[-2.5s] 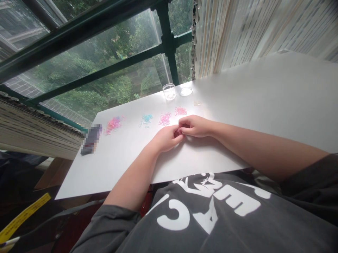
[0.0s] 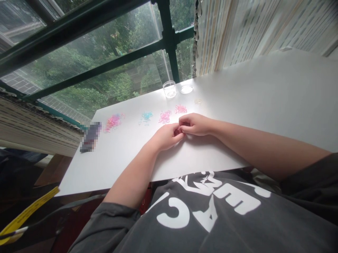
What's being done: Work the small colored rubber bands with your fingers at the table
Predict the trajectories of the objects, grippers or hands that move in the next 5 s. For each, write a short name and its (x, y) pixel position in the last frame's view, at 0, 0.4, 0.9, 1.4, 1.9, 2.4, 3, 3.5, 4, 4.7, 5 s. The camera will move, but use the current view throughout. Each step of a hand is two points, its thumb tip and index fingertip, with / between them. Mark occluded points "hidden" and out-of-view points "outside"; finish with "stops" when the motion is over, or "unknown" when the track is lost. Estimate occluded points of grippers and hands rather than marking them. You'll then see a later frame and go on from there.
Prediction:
left hand: (183, 135)/(180, 137) (183, 135)/(179, 137) (183, 135)/(179, 137) (183, 135)/(179, 137) (183, 135)/(179, 137) (183, 135)/(179, 137) (183, 135)/(179, 137) (183, 135)/(179, 137) (183, 134)/(179, 137) (182, 131)/(178, 137) (181, 128)/(181, 135)

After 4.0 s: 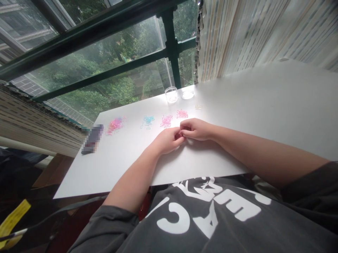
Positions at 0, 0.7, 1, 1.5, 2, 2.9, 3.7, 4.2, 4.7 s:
left hand: (184, 139)/(180, 141) (183, 136)/(179, 141) (182, 133)/(182, 140) (180, 133)/(182, 139) (180, 133)/(181, 140) (180, 136)/(183, 143) stops

